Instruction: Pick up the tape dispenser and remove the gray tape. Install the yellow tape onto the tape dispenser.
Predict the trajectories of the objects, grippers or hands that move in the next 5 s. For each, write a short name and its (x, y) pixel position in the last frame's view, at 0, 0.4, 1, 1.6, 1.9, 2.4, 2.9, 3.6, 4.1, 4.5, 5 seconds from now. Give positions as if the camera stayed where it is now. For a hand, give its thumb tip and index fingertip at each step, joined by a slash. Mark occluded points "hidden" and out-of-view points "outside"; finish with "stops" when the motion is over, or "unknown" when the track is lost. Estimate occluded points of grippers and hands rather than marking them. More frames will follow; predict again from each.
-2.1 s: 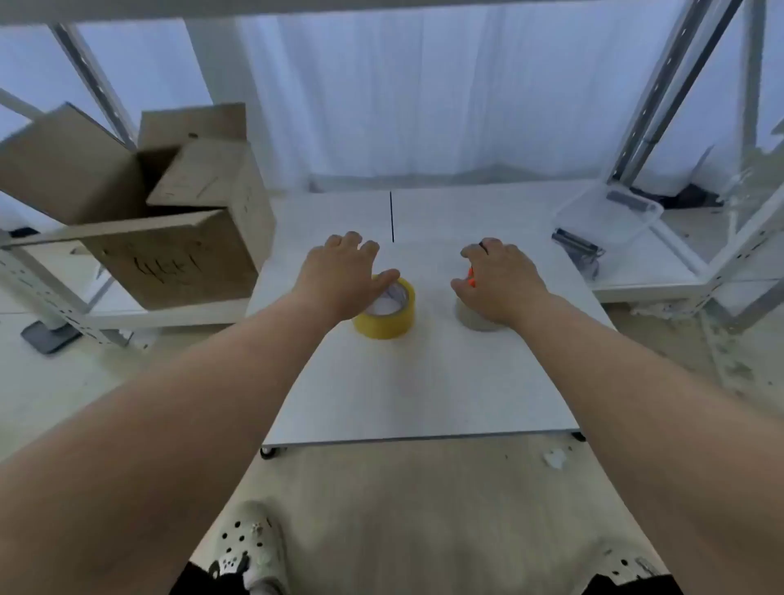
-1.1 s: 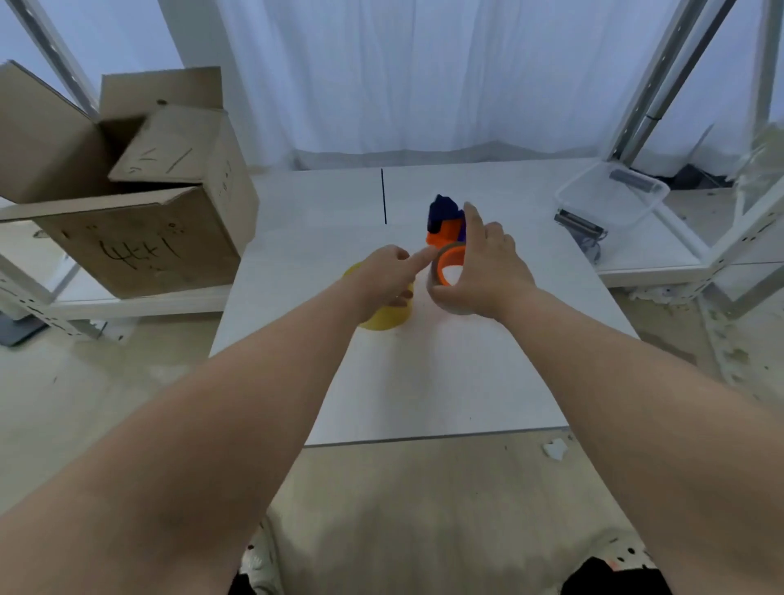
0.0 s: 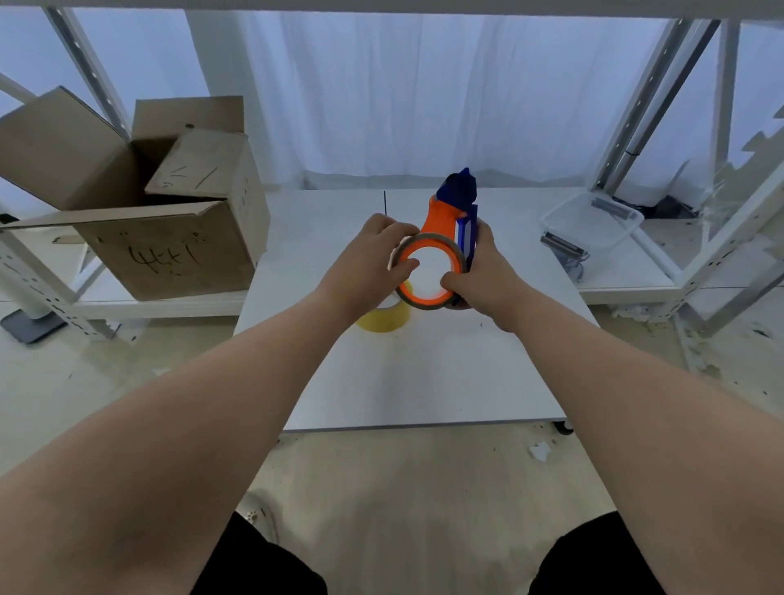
orange and blue tape dispenser: (447, 236) (418, 248) (444, 269) (441, 244) (438, 250) (466, 255) (421, 263) (433, 280) (442, 268) (468, 272) (462, 248)
gray tape roll: (429, 270) (387, 282) (412, 300) (400, 260) (398, 265) (392, 238) (310, 303) (316, 334) stops
yellow tape roll: (382, 305) (382, 305) (382, 305) (382, 305) (382, 305) (382, 305) (382, 305) (382, 305) (382, 305) (390, 312) (397, 267)
left hand: (419, 253)/(415, 223) (369, 262)/(379, 251) (412, 272)/(412, 251) (404, 302)/(391, 215) (416, 303)/(389, 224) (414, 276)/(384, 204) (338, 306)/(302, 270) (341, 344)/(309, 306) (371, 286)/(351, 286) (366, 291)/(363, 293) (385, 230)/(375, 229)
right hand: (440, 281)/(464, 219) (429, 271)/(438, 235) (441, 248)/(450, 264) (426, 239)/(457, 233) (425, 239)/(452, 230) (458, 237)/(494, 227) (421, 237)/(450, 237) (435, 263)/(451, 253) (447, 250)/(461, 243) (471, 250)/(489, 241) (460, 231)/(486, 218)

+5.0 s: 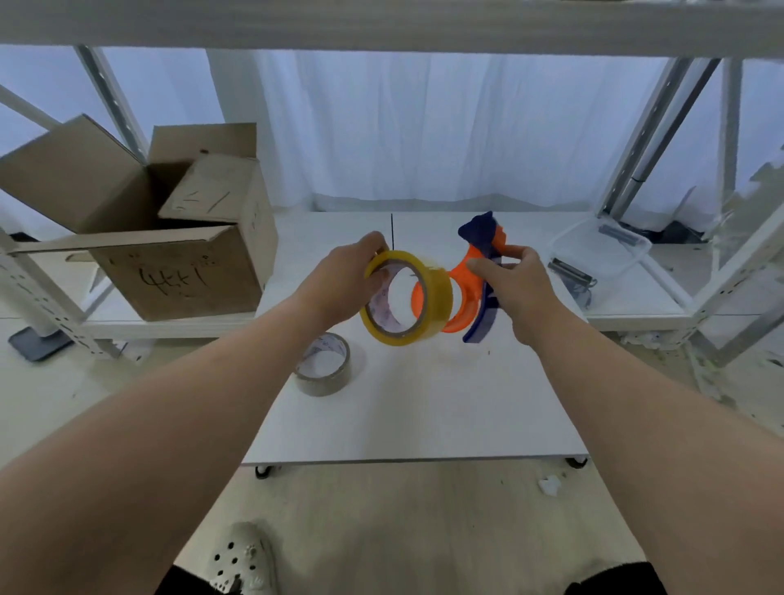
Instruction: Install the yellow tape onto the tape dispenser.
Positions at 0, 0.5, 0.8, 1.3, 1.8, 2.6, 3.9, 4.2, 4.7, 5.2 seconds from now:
orange and blue tape dispenser: (470, 278) (467, 317) (476, 296) (457, 284) (454, 289) (439, 287) (446, 265) (442, 268) (416, 269) (425, 272)
yellow tape roll: (405, 297) (381, 317) (420, 300) (406, 311) (394, 311) (401, 310) (420, 296) (417, 308) (389, 307) (402, 306)
left hand: (393, 260)/(383, 258) (384, 276)/(374, 274) (406, 270)/(404, 258) (400, 276)/(399, 262) (389, 277)/(383, 269) (397, 276)/(387, 266) (407, 262)/(395, 253) (394, 230)/(407, 276) (398, 264)/(389, 261) (412, 281)/(402, 260)
right hand: (469, 262)/(495, 248) (467, 306)/(482, 287) (470, 286)/(497, 270) (457, 284)/(482, 261) (455, 284)/(485, 260) (433, 300)/(459, 254) (452, 276)/(458, 252) (447, 279)/(438, 255) (424, 261)/(426, 272) (432, 263)/(436, 267)

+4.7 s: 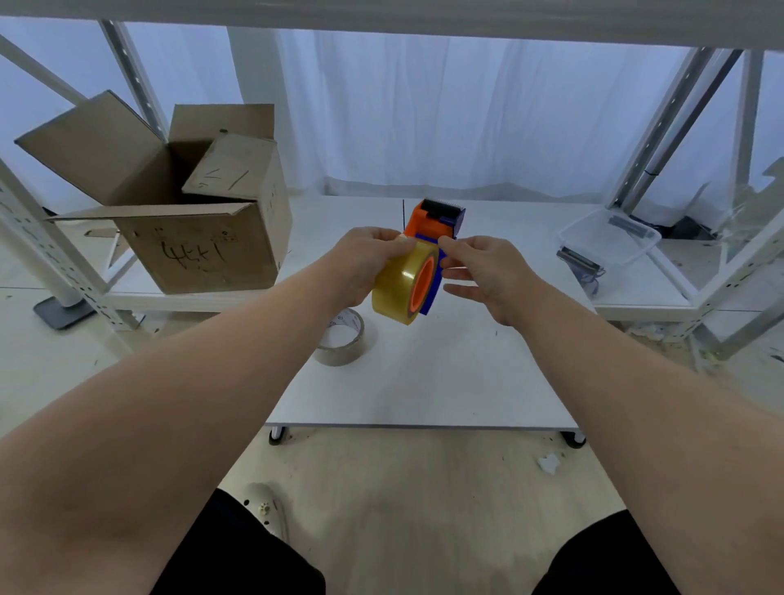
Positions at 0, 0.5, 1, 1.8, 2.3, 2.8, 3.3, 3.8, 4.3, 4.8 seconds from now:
orange and blue tape dispenser: (432, 245) (441, 249) (407, 287) (416, 298) (416, 296) (416, 230) (398, 224) (396, 231) (383, 226) (386, 237)
yellow tape roll: (405, 281) (417, 281) (407, 277) (422, 277) (410, 275) (407, 252) (406, 266) (407, 272) (407, 246) (415, 252)
left hand: (416, 239)/(407, 238) (429, 256)/(419, 238) (418, 230)/(404, 226) (430, 252)/(423, 232) (404, 229)/(387, 235) (375, 207)/(379, 249) (376, 211)/(373, 248) (370, 201)/(361, 226) (352, 208)/(356, 229) (361, 204)/(366, 230)
right hand: (441, 238)/(442, 249) (448, 240)/(451, 245) (420, 251)/(430, 250) (448, 235)/(452, 241) (411, 232)/(432, 222) (407, 291)/(414, 228) (431, 311)/(411, 280) (440, 307)/(420, 286) (446, 262)/(438, 227) (442, 279)/(451, 240)

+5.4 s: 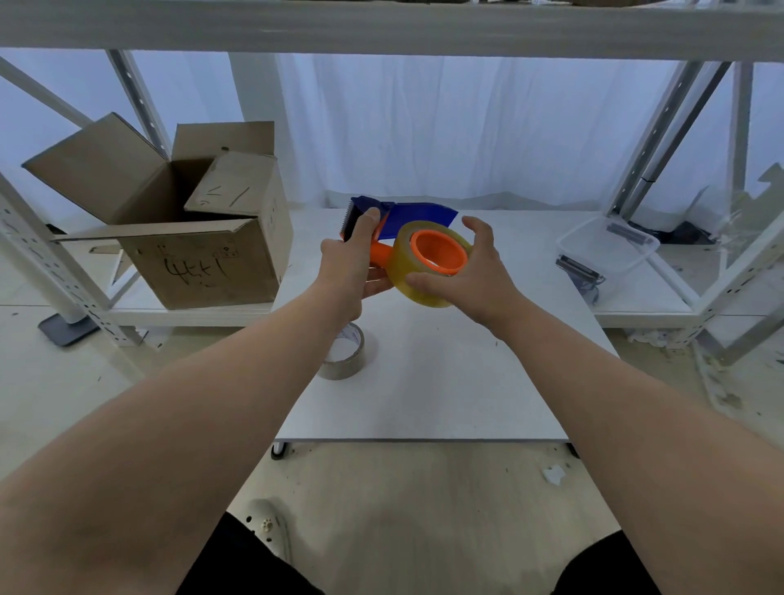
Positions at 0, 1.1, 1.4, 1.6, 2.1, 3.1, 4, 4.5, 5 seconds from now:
orange and blue tape dispenser: (398, 236) (395, 257) (383, 251) (381, 247) (398, 238) (435, 288) (445, 261) (460, 255) (449, 265)
yellow tape roll: (431, 263) (441, 287) (433, 258) (428, 249) (423, 264) (416, 319) (415, 298) (422, 283) (422, 297)
left hand: (374, 211)/(365, 234) (383, 230)/(358, 242) (346, 227)/(361, 243) (343, 225)/(358, 240) (384, 210)/(363, 225) (398, 225)/(408, 244) (425, 248)/(413, 260) (407, 246)/(417, 232) (407, 257)/(422, 245)
right hand: (404, 274)/(460, 217) (422, 321)/(422, 211) (409, 290)/(449, 191) (403, 273)/(444, 187) (411, 303)/(443, 210) (432, 322)/(439, 281) (438, 289)/(442, 252) (453, 272)/(447, 246) (442, 281)/(444, 250)

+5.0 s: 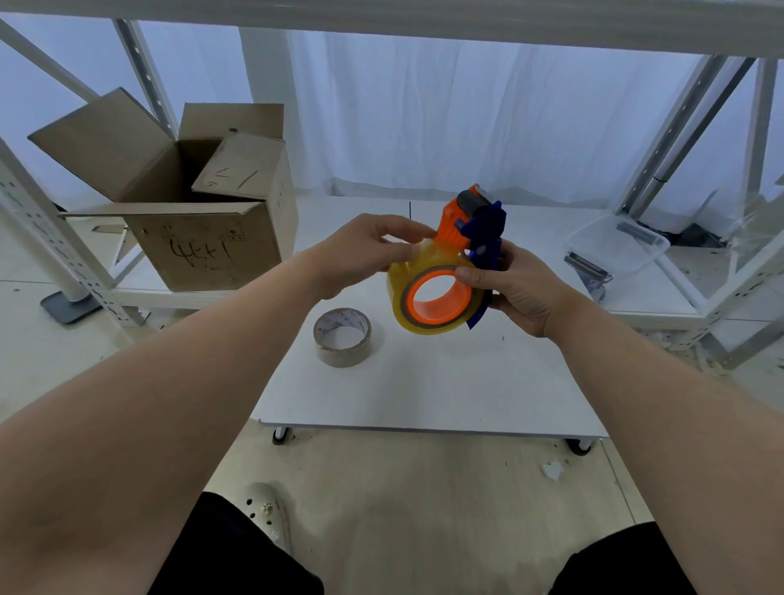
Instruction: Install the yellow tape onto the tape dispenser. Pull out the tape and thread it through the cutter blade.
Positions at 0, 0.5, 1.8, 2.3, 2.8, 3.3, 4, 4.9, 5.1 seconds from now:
orange and blue tape dispenser: (463, 255) (468, 239) (473, 231) (475, 214) (490, 235) (422, 279) (433, 296) (432, 298) (431, 309)
yellow tape roll: (434, 287) (459, 287) (461, 277) (446, 254) (447, 248) (398, 267) (412, 271) (411, 275) (404, 284)
left hand: (422, 246)/(437, 233) (429, 244)/(434, 241) (441, 228)/(437, 238) (452, 218)/(426, 205) (457, 227)/(432, 202) (430, 267)/(402, 226) (443, 285)/(430, 239) (442, 290)/(425, 241) (432, 283)/(420, 244)
right hand: (456, 271)/(458, 241) (481, 235)/(463, 237) (491, 223)/(474, 221) (491, 219)/(471, 216) (494, 230)/(486, 232) (445, 247)/(453, 243) (453, 274)/(442, 273) (449, 265)/(434, 246) (442, 272)/(427, 246)

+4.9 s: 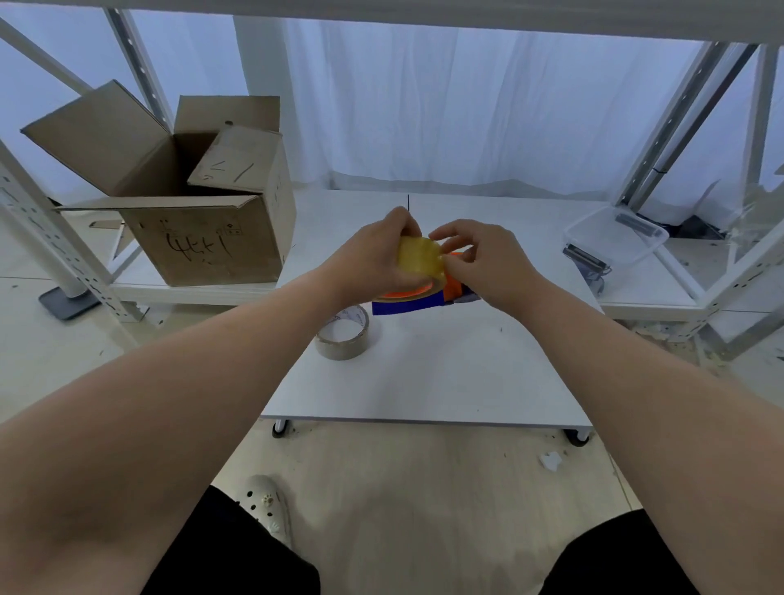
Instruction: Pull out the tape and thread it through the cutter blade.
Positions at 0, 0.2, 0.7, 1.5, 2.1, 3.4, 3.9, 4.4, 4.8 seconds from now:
orange and blue tape dispenser: (429, 290) (427, 300) (431, 306) (435, 332) (440, 331) (431, 296) (404, 280) (406, 260) (403, 260)
yellow tape roll: (408, 266) (400, 275) (400, 283) (402, 297) (408, 297) (414, 281) (413, 274) (415, 262) (413, 262)
left hand: (439, 281)/(421, 232) (429, 274)/(416, 235) (439, 272)/(420, 238) (434, 270)/(427, 246) (429, 279)/(426, 251) (427, 266)/(423, 245) (422, 241)/(413, 229) (430, 230)/(414, 214) (426, 224)/(410, 211)
right hand: (446, 256)/(431, 237) (438, 263)/(423, 237) (417, 284)/(424, 242) (416, 290)/(423, 245) (423, 287)/(427, 251) (440, 286)/(438, 239) (417, 268)/(432, 229) (420, 261)/(435, 211) (421, 258)/(426, 232)

